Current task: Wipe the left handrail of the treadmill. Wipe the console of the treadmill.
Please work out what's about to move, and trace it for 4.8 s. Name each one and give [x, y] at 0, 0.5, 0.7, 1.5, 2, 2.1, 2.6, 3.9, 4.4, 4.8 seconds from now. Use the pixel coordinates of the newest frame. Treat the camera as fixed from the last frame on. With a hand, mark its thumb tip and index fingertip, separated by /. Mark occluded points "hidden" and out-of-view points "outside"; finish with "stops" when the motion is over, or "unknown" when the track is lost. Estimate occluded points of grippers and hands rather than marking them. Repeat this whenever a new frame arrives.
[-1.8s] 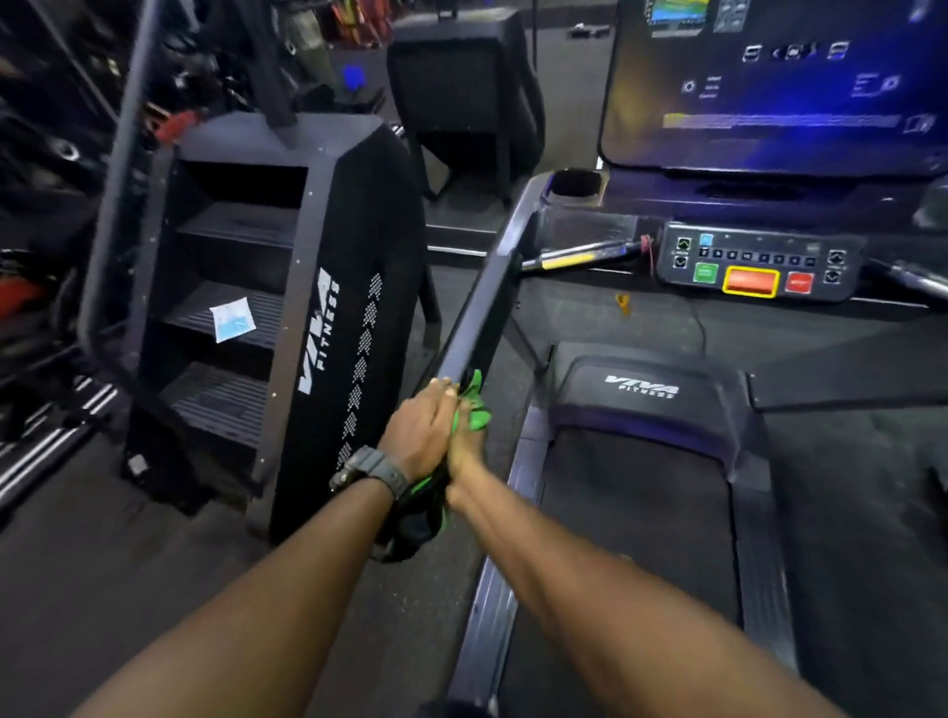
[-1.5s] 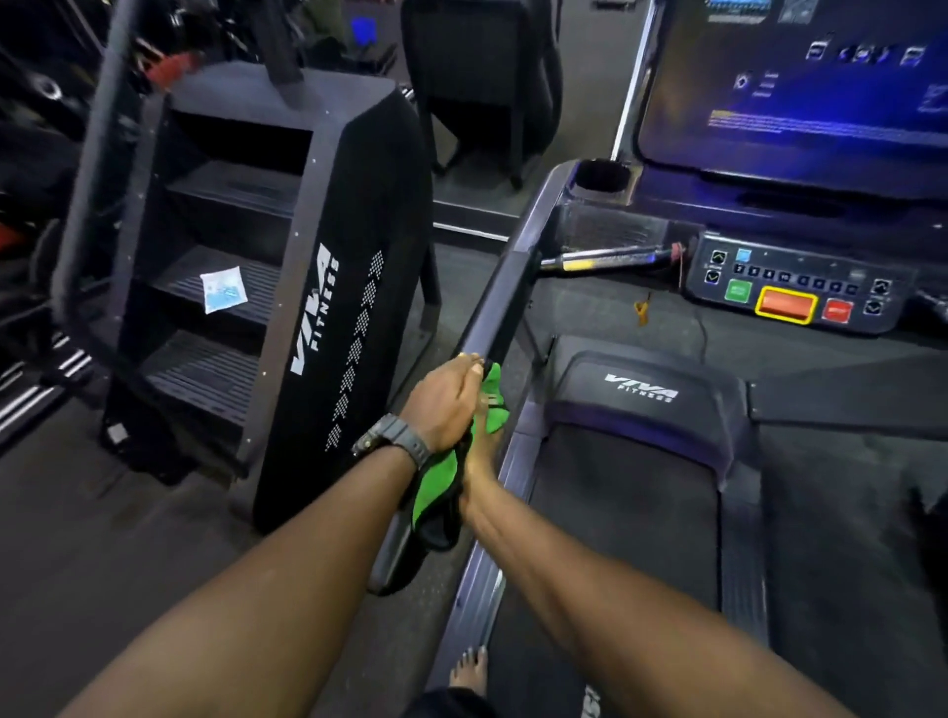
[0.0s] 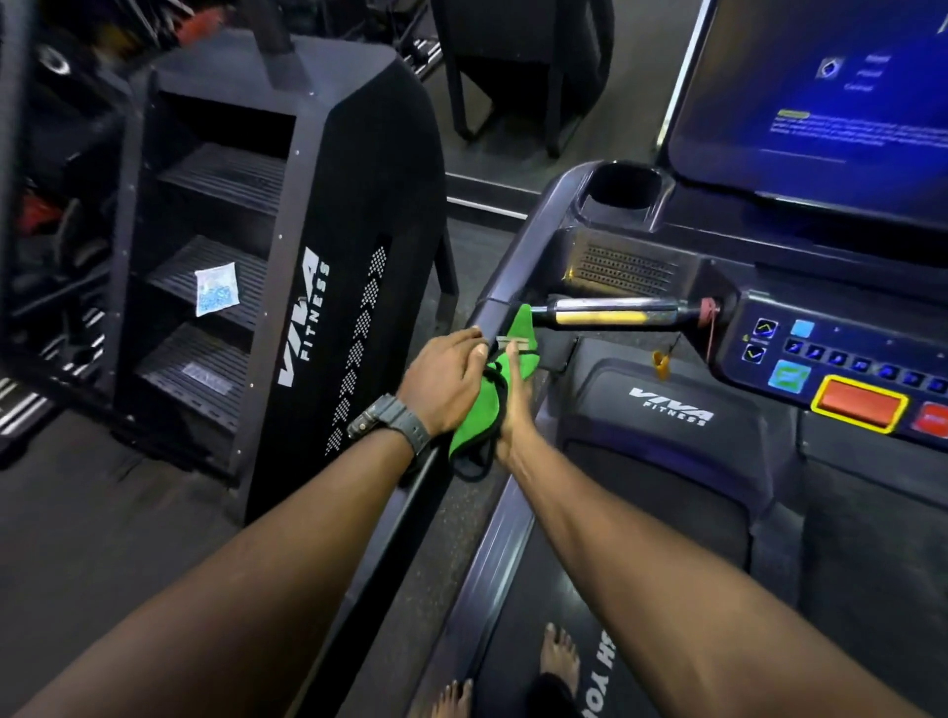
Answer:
green cleaning cloth: [489, 397] [456, 468] [422, 558] [312, 716] [395, 495] [389, 497] [362, 510] [587, 304] [615, 318] [622, 312]
left hand: [484, 349]/[482, 343] [426, 428]/[444, 395] [416, 458]/[433, 413] [309, 610]/[333, 586] [297, 603]/[316, 607] [327, 607]/[330, 613] [376, 604]/[351, 573] [554, 323]/[531, 312] [581, 335]/[568, 265] [588, 341]/[572, 276]
right hand: [495, 348]/[484, 361] [461, 408]/[423, 420] [426, 524]/[392, 524] outside/[343, 697] [364, 518]/[397, 452] [369, 521]/[397, 457] [350, 566]/[370, 488] [586, 344]/[602, 293] [572, 320]/[578, 287] [608, 339]/[635, 291]

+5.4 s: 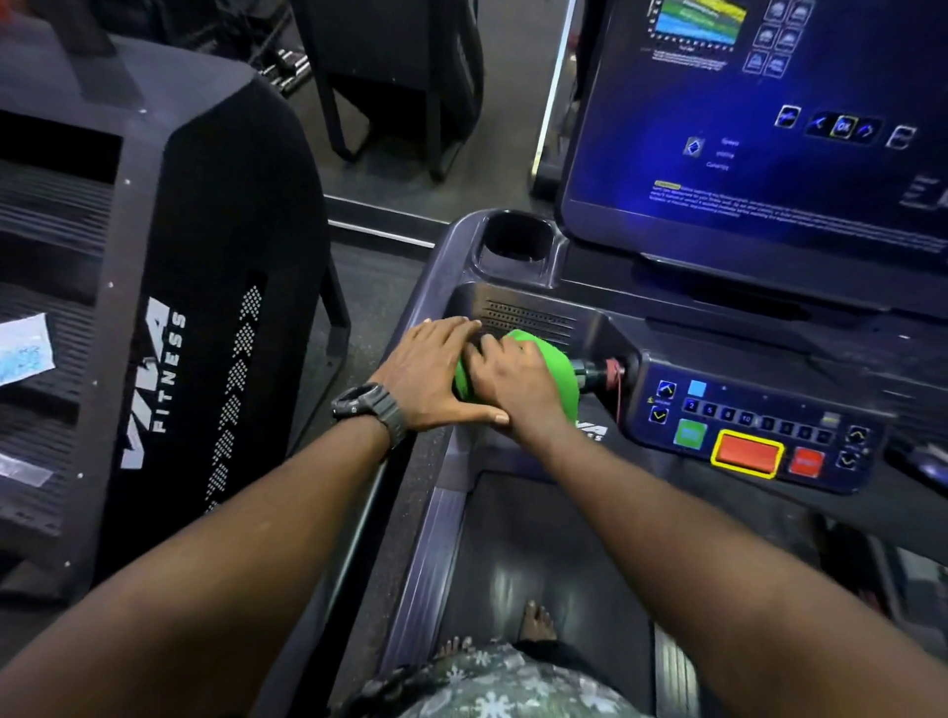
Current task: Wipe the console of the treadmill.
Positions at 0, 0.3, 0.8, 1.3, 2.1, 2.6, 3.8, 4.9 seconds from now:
green cleaning cloth: [539, 373] [546, 394] [530, 367] [519, 373] [496, 409] [523, 341] [482, 331] [511, 296]
left hand: [506, 418]/[475, 326] [506, 412]/[476, 335] [497, 376]/[469, 333] [513, 319]/[486, 316] [501, 308]/[477, 324] [500, 296]/[483, 280] [501, 303]/[464, 269] [507, 249]/[494, 238]
right hand: [482, 376]/[483, 359] [500, 408]/[523, 366] [499, 406]/[500, 356] [525, 416]/[528, 348] [436, 385]/[483, 350] [505, 321]/[534, 282] [508, 342]/[485, 329] [510, 291]/[503, 250]

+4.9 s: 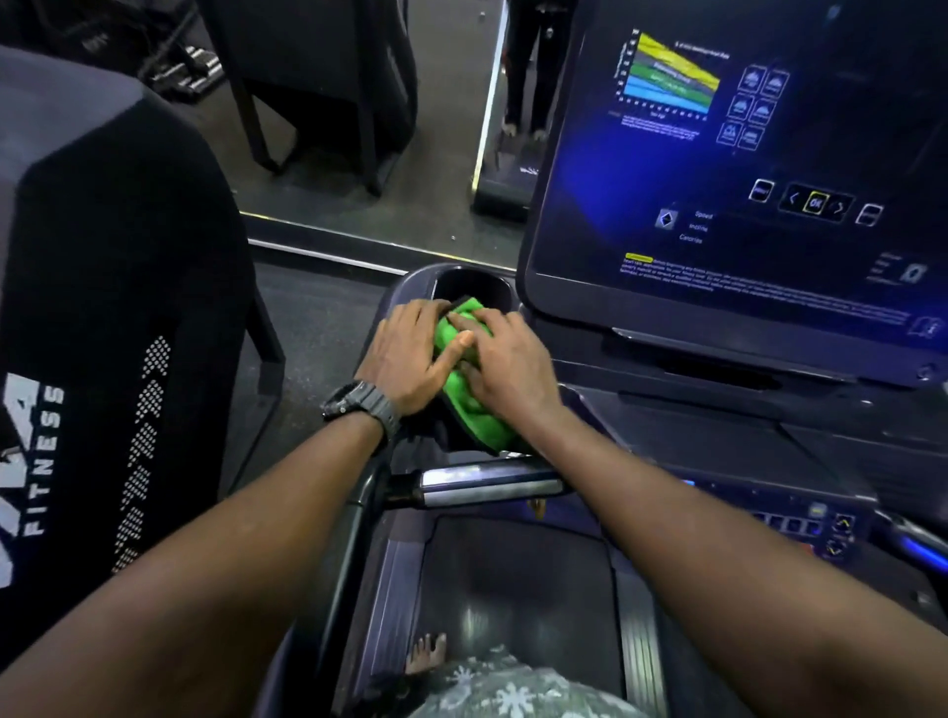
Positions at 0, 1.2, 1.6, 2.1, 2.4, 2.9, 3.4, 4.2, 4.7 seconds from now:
green cleaning cloth: [471, 378] [493, 343] [483, 345] [492, 348] [479, 361] [449, 291] [465, 299] [433, 276] [430, 314]
left hand: [465, 331]/[447, 309] [472, 340]/[441, 295] [462, 325]/[434, 296] [462, 322]/[436, 292] [459, 321]/[437, 292] [459, 319]/[428, 286] [462, 289]/[445, 270] [388, 268]/[395, 274] [384, 317]/[391, 320]
right hand: [469, 371]/[459, 324] [456, 368]/[456, 339] [449, 374]/[447, 351] [440, 394]/[453, 334] [463, 450]/[468, 358] [454, 309]/[444, 279] [471, 322]/[466, 298] [401, 308]/[409, 278] [414, 365]/[391, 328]

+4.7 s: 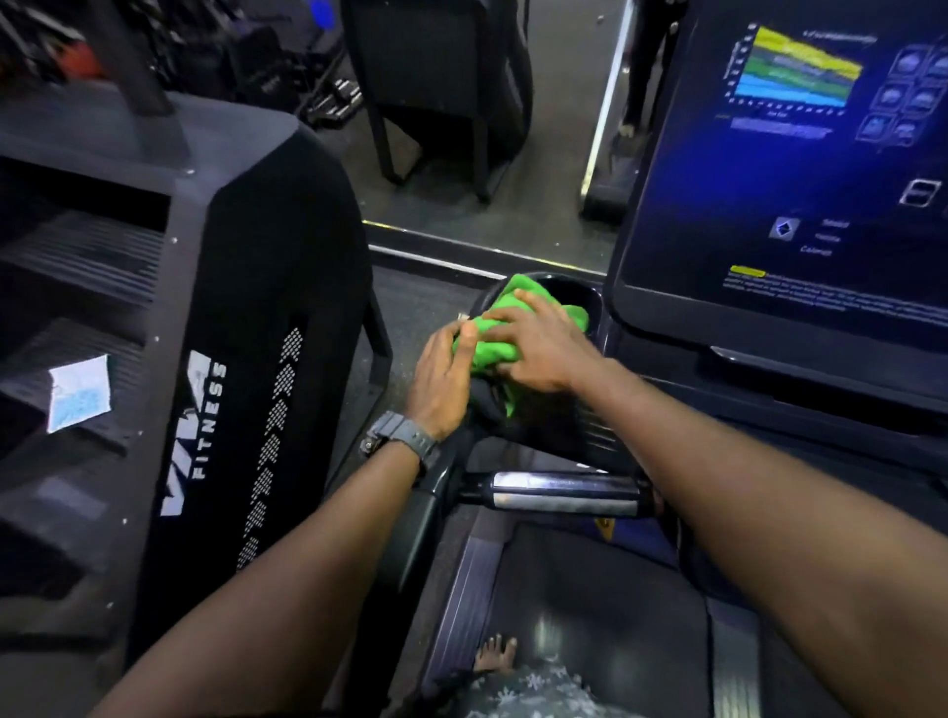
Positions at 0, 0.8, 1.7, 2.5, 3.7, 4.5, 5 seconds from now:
green cleaning cloth: [511, 326] [490, 370] [485, 359] [546, 364] [604, 406] [940, 474] outside
left hand: [463, 328]/[472, 330] [408, 326]/[453, 359] [444, 273]/[475, 315] [504, 276]/[503, 315] [582, 318]/[578, 345] [925, 493]/[836, 492] outside
right hand: [492, 374]/[473, 337] [474, 436]/[447, 393] [517, 381]/[488, 350] [520, 414]/[532, 354] [597, 446]/[586, 436] [873, 505]/[831, 485] outside

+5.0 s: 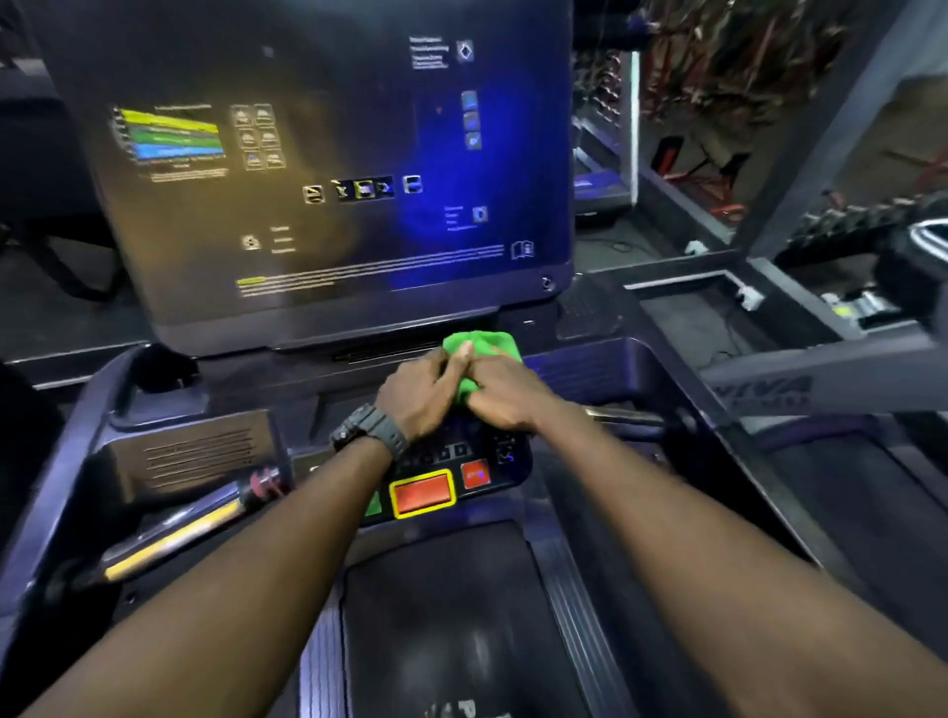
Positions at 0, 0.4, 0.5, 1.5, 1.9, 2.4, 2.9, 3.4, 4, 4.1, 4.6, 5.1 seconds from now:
green cleaning cloth: [481, 355] [605, 397] [637, 397] [620, 429] [617, 429] [626, 424] [649, 419] [641, 341] [590, 349] [572, 383] [612, 301] [615, 314]
left hand: [475, 348]/[459, 376] [595, 398]/[556, 401] [602, 398]/[560, 399] [633, 381]/[594, 389] [638, 377]/[602, 377] [638, 384]/[604, 388] [627, 353]/[592, 384] [595, 316]/[576, 333] [586, 323]/[564, 341] [584, 329]/[564, 342] [589, 334]/[570, 325] [584, 340]/[572, 332]
right hand: [476, 388]/[458, 384] [608, 450]/[596, 418] [622, 444]/[621, 421] [621, 445]/[615, 413] [594, 439]/[589, 413] [629, 455]/[625, 407] [654, 441]/[626, 394] [635, 365]/[651, 329] [594, 368]/[589, 344] [579, 390]/[568, 376] [595, 335]/[580, 304] [605, 356]/[589, 322]

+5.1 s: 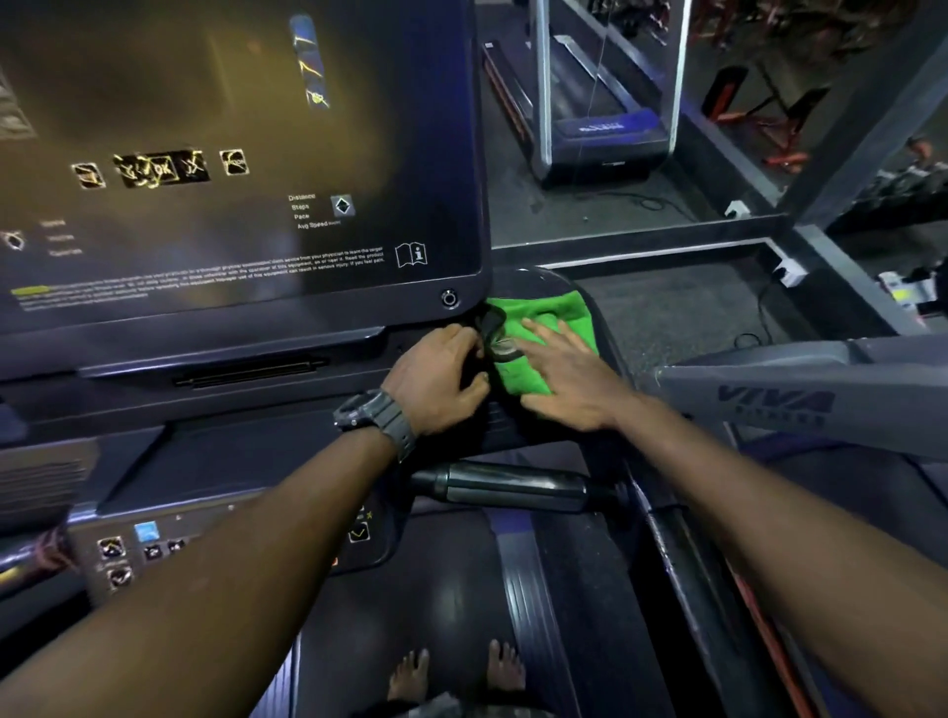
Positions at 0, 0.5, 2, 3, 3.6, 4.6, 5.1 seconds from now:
green cleaning cloth: [539, 338] [544, 321] [522, 365] [487, 409] [471, 404] [596, 398] [578, 360]
left hand: [483, 378]/[472, 365] [457, 356]/[456, 359] [401, 372]/[410, 371] [369, 403]/[367, 402] [383, 392]/[389, 363] [545, 378]/[548, 353] [549, 344]/[540, 347]
right hand: [518, 394]/[508, 343] [516, 356]/[505, 308] [530, 399]/[500, 376] [510, 418]/[484, 425] [488, 435]/[462, 438] [593, 413]/[592, 355] [566, 376]/[571, 324]

